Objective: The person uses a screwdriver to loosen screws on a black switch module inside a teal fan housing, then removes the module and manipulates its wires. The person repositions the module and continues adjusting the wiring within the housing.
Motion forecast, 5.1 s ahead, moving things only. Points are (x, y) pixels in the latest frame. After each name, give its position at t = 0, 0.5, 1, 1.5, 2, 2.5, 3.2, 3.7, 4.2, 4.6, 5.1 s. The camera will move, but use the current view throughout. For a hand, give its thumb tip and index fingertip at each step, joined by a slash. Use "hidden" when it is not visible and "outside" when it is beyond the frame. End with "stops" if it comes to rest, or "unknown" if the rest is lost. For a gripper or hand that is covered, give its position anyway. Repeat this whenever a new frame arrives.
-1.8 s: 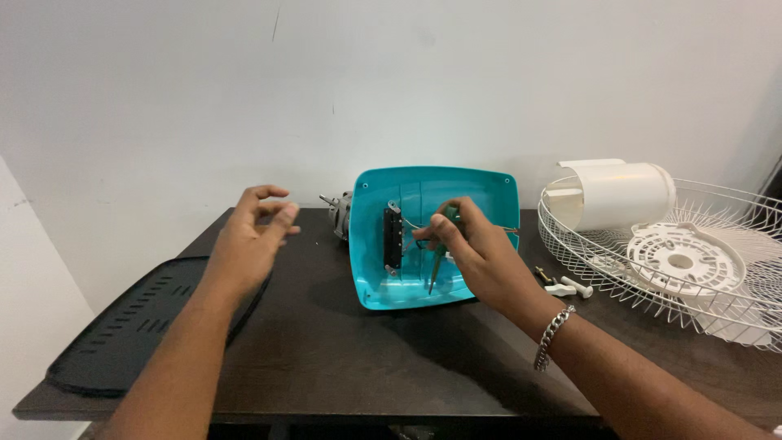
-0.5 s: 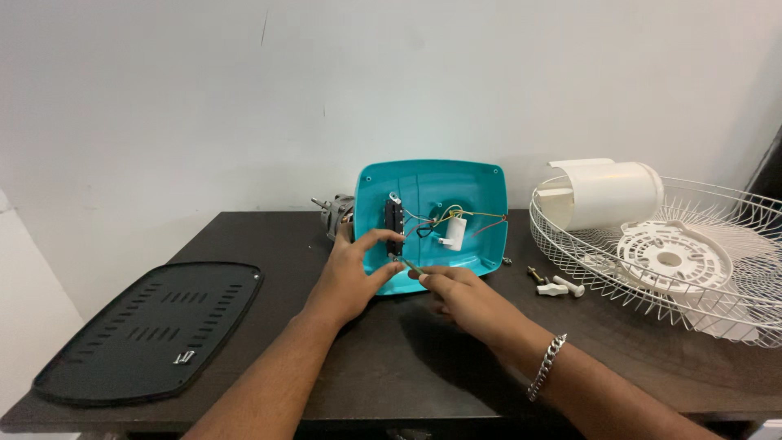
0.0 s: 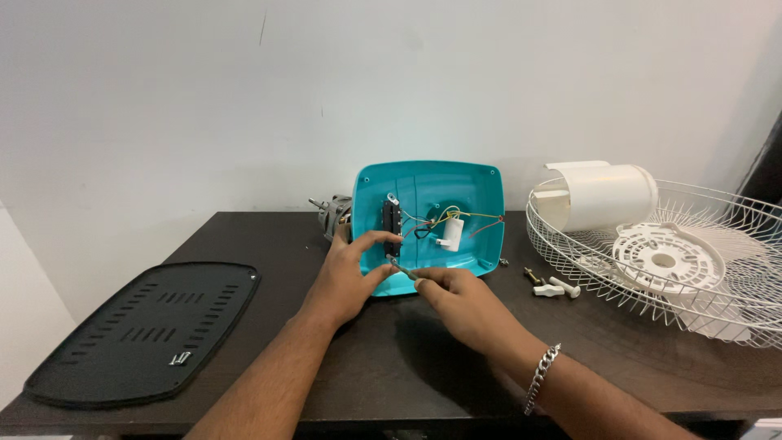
green-handled screwdriver: (415, 279) (420, 278) (410, 273) (402, 270) (414, 274) (406, 262) (412, 271) (418, 277) (422, 283) hidden hidden
left hand: (398, 271)/(398, 238) (400, 271)/(397, 240) (401, 272)/(398, 241) (398, 272)/(396, 244) (397, 271)/(395, 257) (393, 267)/(393, 254) (393, 268)/(390, 258) (388, 266)/(366, 246) (393, 266)/(366, 248) stops
right hand: (423, 287)/(416, 279) (418, 284)/(416, 268) (415, 275)/(418, 285) (412, 280)/(414, 278) (415, 277)/(424, 278) (397, 269)/(397, 243) (413, 287)/(404, 248) (415, 290)/(397, 262) (417, 295)/(405, 272) (411, 301)/(397, 284) (403, 301)/(393, 285)

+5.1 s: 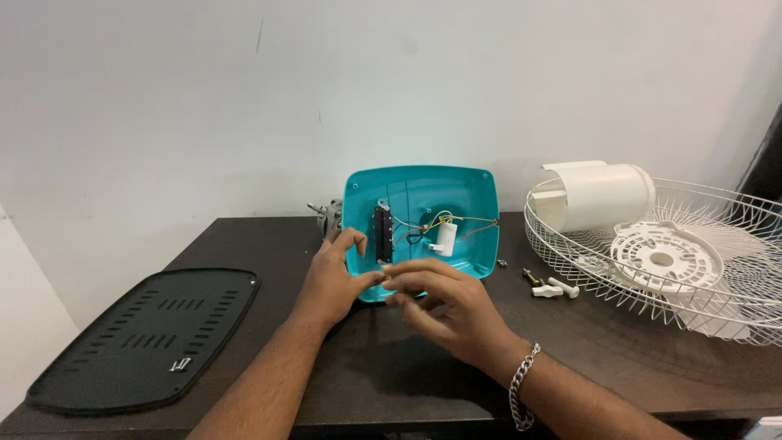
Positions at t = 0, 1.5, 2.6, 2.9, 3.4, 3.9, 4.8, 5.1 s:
teal fan housing: (420, 232) (419, 233) (406, 233) stops
small silver screw: hidden hidden hidden hidden (372, 271) (373, 266) (369, 257) (255, 246)
left hand: (385, 277)/(358, 255) (384, 278)/(389, 262) (380, 281)/(370, 261) (366, 280)/(371, 273) (371, 279)/(361, 272) (368, 283)/(367, 273) (368, 261)/(352, 259) (255, 254)/(247, 261)
right hand: (400, 303)/(389, 288) (401, 311)/(379, 294) (385, 310)/(390, 295) stops

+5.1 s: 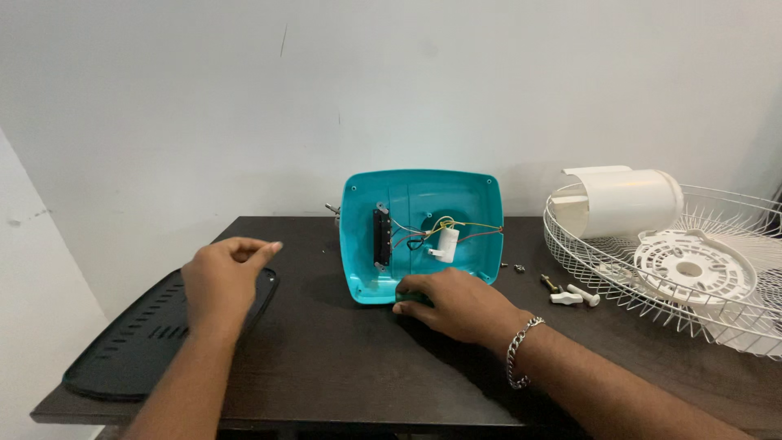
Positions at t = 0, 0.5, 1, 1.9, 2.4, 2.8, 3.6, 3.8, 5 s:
green-handled screwdriver: (412, 297) (413, 298) (428, 274) (485, 290) (467, 285) (467, 281) (464, 280) (455, 269) (440, 260)
small silver screw: (279, 246) (272, 277) stops
left hand: (277, 253)/(269, 260) (273, 273)/(269, 273) (284, 225)/(273, 239) (416, 264)/(425, 228) (423, 269)/(424, 239) (427, 274)/(425, 240) stops
right hand: (397, 312)/(403, 300) (397, 312)/(404, 301) (407, 285)/(409, 268) (485, 280)/(459, 289) (467, 276)/(441, 287) (468, 274)/(445, 286) (466, 277)/(445, 287) (458, 265)/(444, 281) (444, 272)/(451, 243)

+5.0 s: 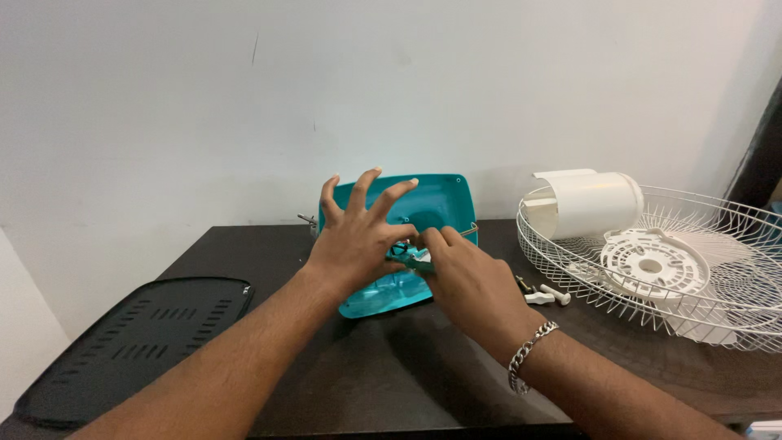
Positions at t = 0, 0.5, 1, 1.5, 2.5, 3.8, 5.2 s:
green-handled screwdriver: (418, 264) (426, 268) (447, 288) (445, 287) hidden (435, 268) (447, 285)
right hand: (422, 275)/(429, 247) (435, 252)/(427, 280) (451, 279)/(428, 297) (446, 283)/(428, 293) (413, 264)/(433, 262) (445, 290)/(422, 273) (457, 300)/(420, 289)

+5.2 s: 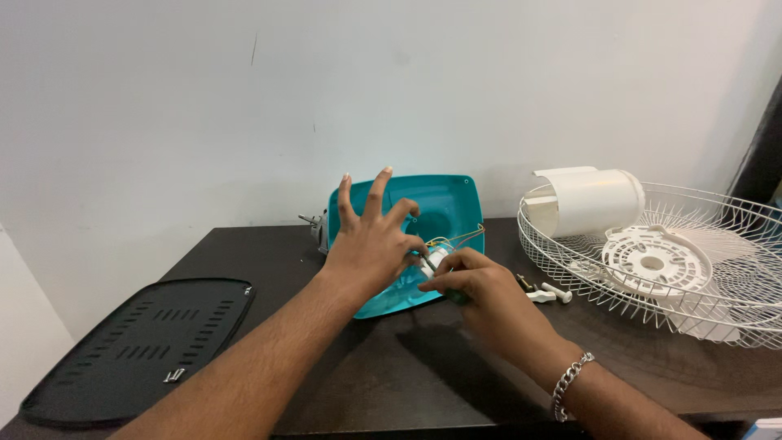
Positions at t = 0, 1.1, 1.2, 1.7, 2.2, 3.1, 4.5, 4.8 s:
green-handled screwdriver: (447, 284) (459, 263) (457, 265) (447, 275) (445, 277) (463, 252) (461, 252) (472, 248)
white cylindrical capacitor: (434, 262) (428, 276) (428, 274) (429, 278) (427, 278) (432, 274) (426, 285) (429, 281)
small silver screw: hidden (430, 253) (426, 240) (254, 257) (246, 297) stops
left hand: (415, 264)/(416, 255) (430, 265)/(418, 257) (426, 244)/(415, 238) (256, 262)/(247, 261) (242, 300)/(242, 293) (368, 272)/(325, 248) (347, 283)/(327, 250) (337, 277)/(310, 231)
right hand: (457, 299)/(420, 289) (435, 277)/(447, 276) (438, 278)/(451, 281) (432, 285)/(443, 285) (430, 288)/(443, 288) (424, 296)/(463, 267) (428, 290)/(450, 252) (437, 272)/(456, 255)

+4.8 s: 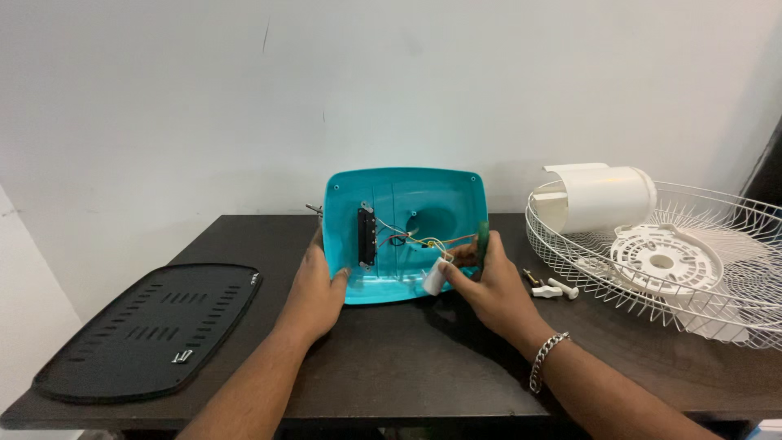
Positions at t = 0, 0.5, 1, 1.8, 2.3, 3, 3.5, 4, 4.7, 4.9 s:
green-handled screwdriver: (481, 244) (490, 245) (483, 247) (504, 246) hidden hidden hidden hidden hidden hidden
black switch module: (367, 237) (367, 237) (384, 224) (387, 243) (414, 272) (417, 273) (395, 265) (398, 270) (417, 285) (417, 284)
white cylindrical capacitor: (436, 276) (449, 281) (443, 288) (451, 289) (451, 289) (463, 286) (478, 271) (484, 279) stops
left hand: (344, 268)/(319, 221) (392, 261)/(354, 236) (392, 235)/(368, 241) (382, 265)/(371, 269) (387, 277)/(368, 253) (422, 284)/(400, 263) (397, 260)/(380, 236) (392, 267)/(398, 230) (433, 260)/(425, 250) (431, 259)/(418, 252)
right hand: (445, 267)/(464, 251) (453, 265)/(470, 252) (451, 268)/(461, 255) (500, 260)/(510, 233) (489, 299)/(483, 285) (448, 299)/(471, 270) (469, 266)/(465, 249) (480, 263)/(446, 259) (482, 261)/(454, 262) (472, 253)/(466, 267)

